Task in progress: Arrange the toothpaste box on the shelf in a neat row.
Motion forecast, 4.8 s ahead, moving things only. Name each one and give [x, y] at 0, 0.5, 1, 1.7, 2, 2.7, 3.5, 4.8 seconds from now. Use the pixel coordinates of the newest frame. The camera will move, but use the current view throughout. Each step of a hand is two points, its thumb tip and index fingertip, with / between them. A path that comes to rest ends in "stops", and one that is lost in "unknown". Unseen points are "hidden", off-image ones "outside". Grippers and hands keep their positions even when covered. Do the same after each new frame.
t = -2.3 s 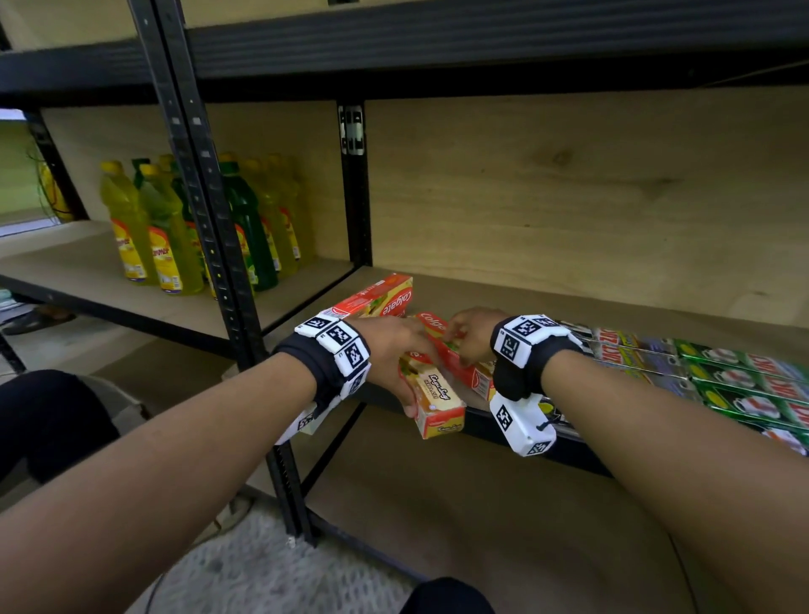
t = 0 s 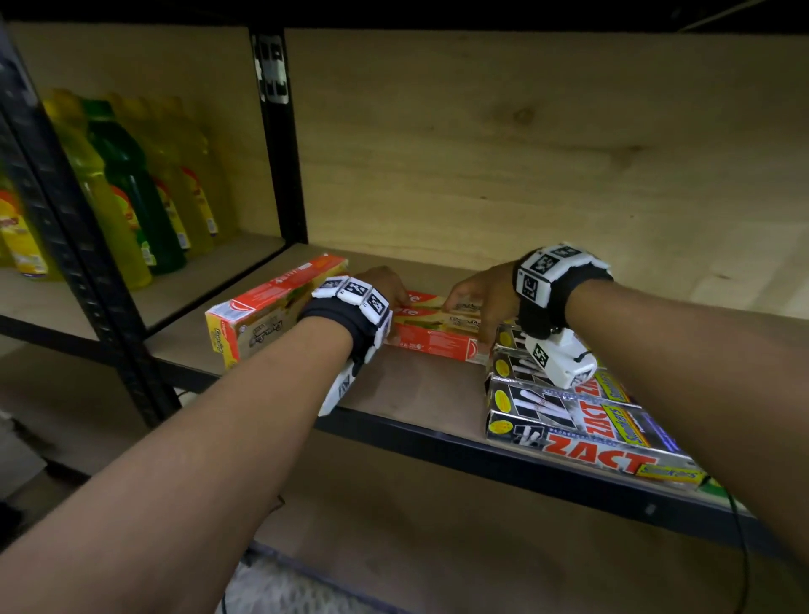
red and cream Colgate toothpaste box: [434, 305] [381, 332] stops
red and cream Colgate toothpaste box: [434, 334] [408, 337] [391, 331] stops
red and cream Colgate toothpaste box: [274, 304] [280, 307] [285, 309] [348, 252] [364, 306] [394, 338] [402, 347] [403, 350]
red and cream Colgate toothpaste box: hidden hidden hidden hidden hidden [297, 307] [292, 322] [349, 266]
left hand: [395, 314]/[389, 308] [357, 282]/[345, 267] [288, 314]/[263, 308] [356, 292]/[357, 287] [323, 305]/[310, 280] [344, 339]/[326, 317] [279, 333]/[265, 317] [304, 245]/[274, 214]
right hand: [483, 351]/[446, 311] [444, 331]/[427, 312] [397, 368]/[386, 364] [351, 308]/[354, 279] [418, 297]/[396, 295] [451, 369]/[455, 309] [458, 362]/[460, 344] [418, 308]/[382, 301]

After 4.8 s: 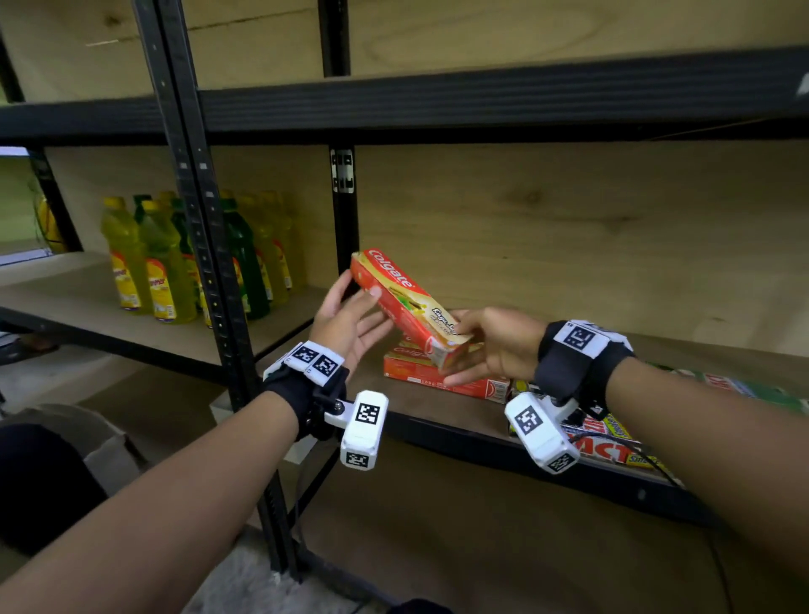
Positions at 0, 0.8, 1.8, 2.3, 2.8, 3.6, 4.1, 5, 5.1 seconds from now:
red and cream Colgate toothpaste box: [410, 308] [434, 393] [445, 398] [446, 396] [445, 398] [450, 401] stops
left hand: [381, 294]/[358, 274] [389, 386]/[378, 366] [424, 407]/[407, 344] [427, 402]/[412, 354] [424, 400]/[407, 358] [446, 410]/[417, 357] [477, 420]/[455, 365] [495, 415]/[485, 380] [501, 405]/[486, 382]
right hand: [456, 335]/[431, 330] [478, 413]/[464, 382] [448, 359]/[448, 339] [462, 359]/[453, 340] [423, 348]/[408, 332] [430, 356]/[408, 339] [531, 393]/[524, 357] [543, 402]/[537, 366] [547, 403]/[538, 366]

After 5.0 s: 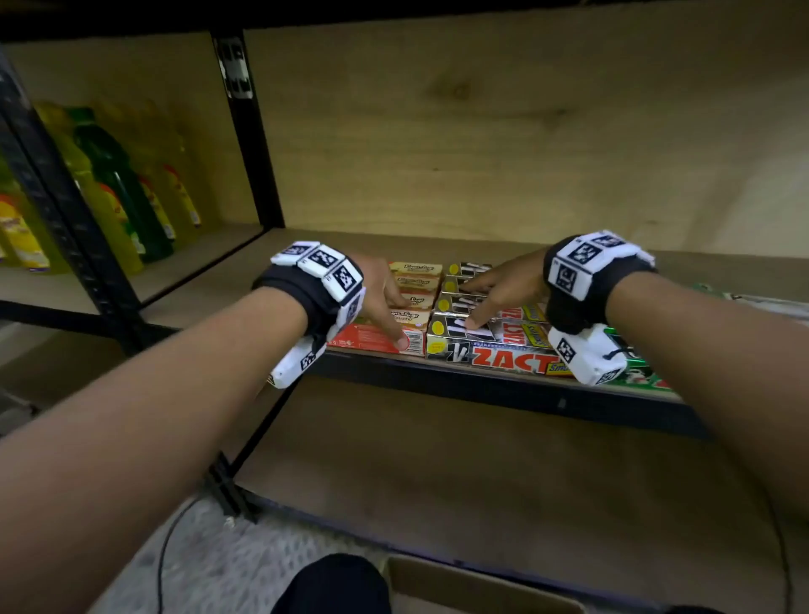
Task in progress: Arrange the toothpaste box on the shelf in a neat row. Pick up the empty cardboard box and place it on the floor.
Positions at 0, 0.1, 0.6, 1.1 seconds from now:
left hand: [410, 338]/[406, 303] [416, 326]/[407, 305] [421, 288]/[417, 288] [414, 390]/[385, 427]
right hand: [465, 319]/[464, 283] [468, 320]/[465, 284] [481, 289]/[473, 304] [548, 387]/[548, 411]

